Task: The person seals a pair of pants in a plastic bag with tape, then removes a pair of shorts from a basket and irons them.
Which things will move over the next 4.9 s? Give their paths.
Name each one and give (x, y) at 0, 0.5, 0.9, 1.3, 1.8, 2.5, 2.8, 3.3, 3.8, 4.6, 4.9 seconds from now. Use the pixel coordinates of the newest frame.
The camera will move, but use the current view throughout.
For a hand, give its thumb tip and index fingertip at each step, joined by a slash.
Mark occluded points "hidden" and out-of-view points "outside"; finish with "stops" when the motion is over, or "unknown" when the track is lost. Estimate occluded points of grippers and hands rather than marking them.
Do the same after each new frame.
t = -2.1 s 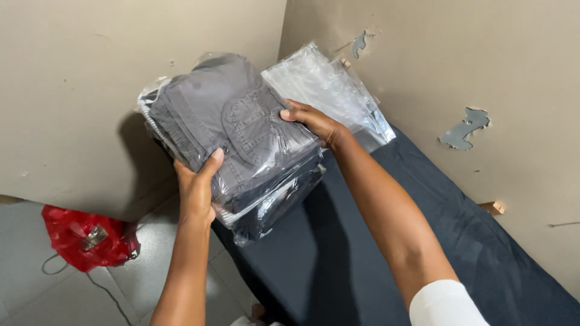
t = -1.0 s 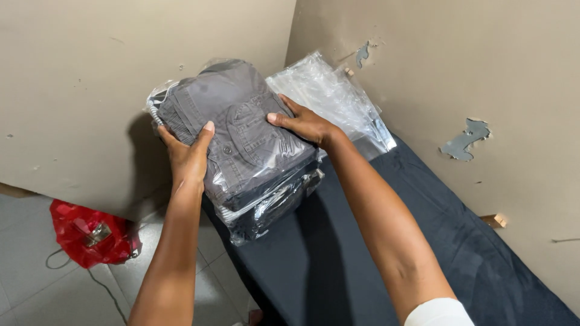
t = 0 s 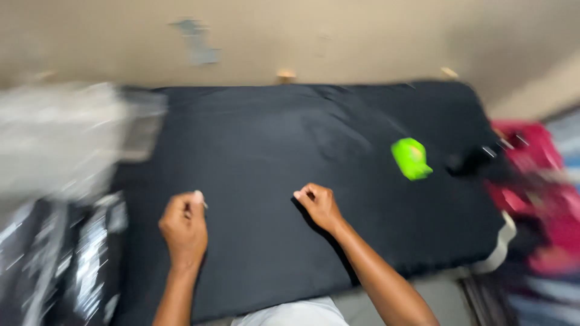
green tape dispenser: (411, 158) (411, 158) (411, 158) (420, 154) (209, 134) outside outside outside outside hidden hidden
black spray bottle: (473, 160) (473, 160) (473, 160) (474, 153) (356, 133) (61, 77) outside outside (11, 141) hidden hidden
left hand: (195, 196)/(195, 203) (312, 196)/(304, 190) (404, 183)/(389, 138) (403, 188)/(396, 142) (238, 147)/(182, 117) (46, 136)/outside (27, 139)/outside (15, 144)/outside (187, 207)/(170, 193) (311, 205)/(306, 210) (345, 166)/(343, 170)
right hand: (294, 193)/(300, 196) (398, 202)/(397, 199) (433, 169)/(462, 160) (427, 169)/(444, 166) (335, 147)/(346, 136) (86, 116)/(89, 85) (25, 125)/(16, 94) (30, 137)/(11, 91) (235, 172)/(233, 160) (372, 213)/(369, 212) (431, 229)/(429, 232)

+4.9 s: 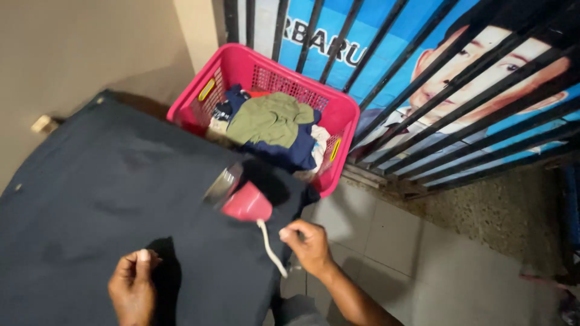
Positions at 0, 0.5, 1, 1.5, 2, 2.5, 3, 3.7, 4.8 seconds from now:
olive green shorts: (269, 120) (269, 120) (325, 130) (341, 72) (278, 101) (220, 93) (66, 181) outside outside
left hand: (145, 253)/(151, 254) (256, 161)/(252, 155) (278, 163)/(274, 157) (292, 143)/(278, 114) (209, 93)/(186, 98) (81, 79)/(10, 69) (96, 175)/outside outside outside
right hand: (281, 235)/(285, 236) (316, 157)/(320, 151) (338, 144)/(340, 140) (318, 65)/(315, 70) (333, 15)/(327, 3) outside outside (4, 130)/outside (100, 236)/(20, 283)

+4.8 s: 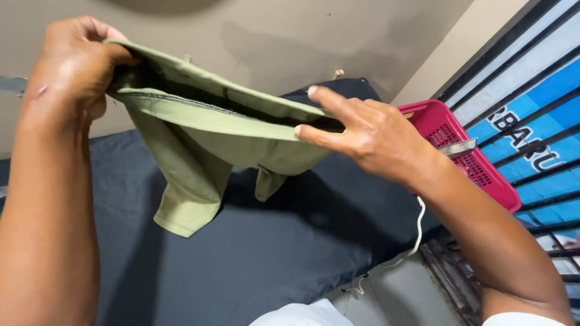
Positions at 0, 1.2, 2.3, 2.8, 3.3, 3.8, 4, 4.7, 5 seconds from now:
olive green shorts: (217, 140) (310, 148) (237, 179) (239, 185) (242, 192) (243, 185) (243, 187) (237, 190) (242, 191)
left hand: (133, 53)/(125, 44) (209, 86)/(205, 77) (205, 260)/(181, 248) (182, 266)/(171, 251) (203, 235)/(191, 217) (230, 213)/(215, 195) (214, 218)/(210, 199) (342, 180)/(337, 177) (343, 183)/(337, 168)
right hand: (345, 128)/(307, 125) (345, 236)/(346, 229) (346, 184)/(355, 183) (359, 191)/(362, 182) (339, 185)/(348, 185) (347, 175)/(352, 170) (356, 193)/(364, 185) (358, 230)/(370, 230) (389, 220)/(405, 216)

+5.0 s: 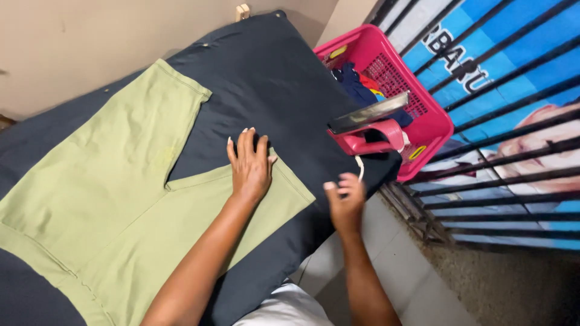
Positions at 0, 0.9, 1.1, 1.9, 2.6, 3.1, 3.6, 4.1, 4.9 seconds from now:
pink clothes iron: (370, 129) (342, 148) (289, 186) (288, 178) (260, 199) (252, 206) (220, 230) (148, 282) (185, 273)
left hand: (273, 157)/(263, 141) (170, 241)/(140, 219) (148, 236)/(121, 223) (140, 242)/(108, 231) (123, 267)/(57, 270) (123, 288)/(114, 261) (123, 312)/(82, 272) (113, 316)/(74, 275) (109, 318)/(83, 280)
right hand: (330, 184)/(346, 176) (342, 137)/(353, 123) (286, 174)/(288, 149) (285, 157)/(293, 135) (254, 185)/(254, 158) (243, 193)/(241, 166) (212, 220)/(206, 189) (137, 283)/(123, 252) (177, 277)/(165, 246)

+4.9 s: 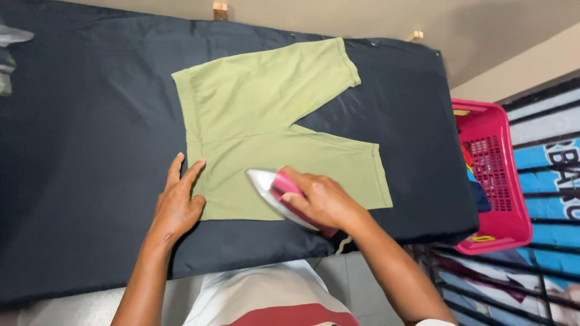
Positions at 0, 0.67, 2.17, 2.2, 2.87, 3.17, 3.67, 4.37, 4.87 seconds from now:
olive green shorts: (270, 134) (270, 134) (270, 134) (270, 134) (270, 134) (270, 134) (257, 161) (261, 171) (263, 169)
pink clothes iron: (290, 199) (391, 190) (482, 171) (482, 173) (477, 187) stops
left hand: (197, 198)/(201, 157) (204, 193)/(204, 157) (204, 167)/(173, 150) (204, 166)/(172, 150) (211, 169)/(167, 151) (215, 172)/(171, 152) (196, 195)/(153, 170) (184, 105)/(172, 93) (180, 98)/(169, 102)
right hand: (285, 198)/(281, 171) (398, 169)/(409, 157) (492, 176)/(505, 178) (493, 179)/(505, 180) (472, 202)/(496, 204) (433, 205)/(455, 204) (369, 235)/(379, 241) (342, 116)/(354, 119) (336, 72)/(343, 76)

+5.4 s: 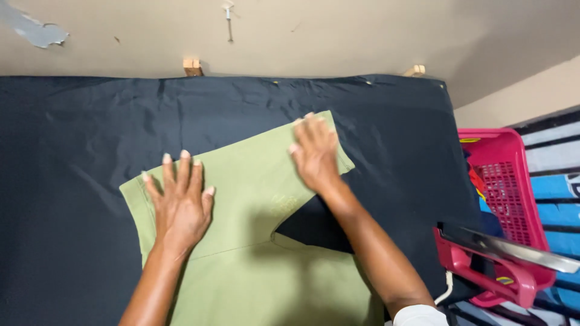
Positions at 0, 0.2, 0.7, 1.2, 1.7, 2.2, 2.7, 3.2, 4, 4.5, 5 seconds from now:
pink clothes iron: (494, 263) (494, 263) (494, 263) (488, 252) (450, 199) (309, 173) (326, 154) (323, 148) (266, 178) (303, 154) (294, 155)
left hand: (207, 189)/(192, 162) (209, 189)/(185, 164) (206, 187)/(182, 161) (205, 190)/(180, 164) (217, 198)/(194, 173) (215, 196)/(188, 170) (192, 190)/(157, 166) (179, 194)/(147, 170) (168, 194)/(139, 171) (167, 194)/(136, 171) (166, 227)/(128, 205)
right hand: (299, 145)/(306, 120) (307, 158)/(309, 136) (489, 267)/(511, 274) (491, 277)/(517, 280) (458, 203)/(475, 189) (296, 158)/(303, 134) (318, 132)/(329, 116) (310, 125)/(319, 111) (248, 168)/(255, 147) (292, 133)/(303, 117) (271, 137)/(281, 119)

